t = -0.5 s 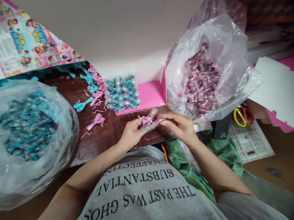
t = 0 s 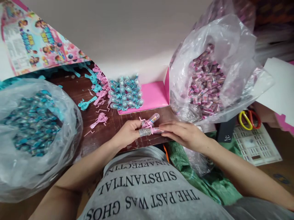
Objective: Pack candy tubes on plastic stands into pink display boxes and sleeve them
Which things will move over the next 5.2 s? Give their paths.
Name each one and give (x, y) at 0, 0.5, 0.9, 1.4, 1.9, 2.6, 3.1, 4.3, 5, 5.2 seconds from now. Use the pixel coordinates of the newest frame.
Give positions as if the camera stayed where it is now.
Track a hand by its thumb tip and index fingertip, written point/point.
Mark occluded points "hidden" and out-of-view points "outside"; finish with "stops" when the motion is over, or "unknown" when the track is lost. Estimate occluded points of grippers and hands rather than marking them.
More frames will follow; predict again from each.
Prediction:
pink stands with candy tube: (150, 121) (149, 121) (146, 114) (148, 117) (158, 102) (146, 77) (147, 75) (146, 79) stops
pink candy tube: (157, 130) (154, 129) (153, 121) (153, 126) (164, 103) hidden hidden hidden hidden hidden
pink plastic stand: (101, 97) (101, 97) (101, 97) (101, 97) (101, 97) hidden hidden (90, 108) (131, 135) (119, 138)
pink candy tube: hidden hidden hidden hidden hidden hidden hidden (197, 88) (136, 128) (137, 128)
left hand: (153, 133)/(153, 129) (151, 130)/(151, 128) (148, 121)/(147, 120) (148, 126)/(149, 123) (144, 113)/(137, 99) (131, 86)/(138, 79) (136, 83)/(142, 76) (97, 111)/(101, 107) (130, 135)/(132, 137) (119, 136)/(120, 140)
right hand: (164, 135)/(159, 129) (159, 132)/(154, 126) (157, 119)/(154, 118) (153, 130)/(157, 126) (158, 107)/(153, 97) (145, 82)/(147, 82) (150, 74)/(148, 73) (187, 98)/(185, 88) (139, 130)/(134, 125) (136, 132)/(133, 128)

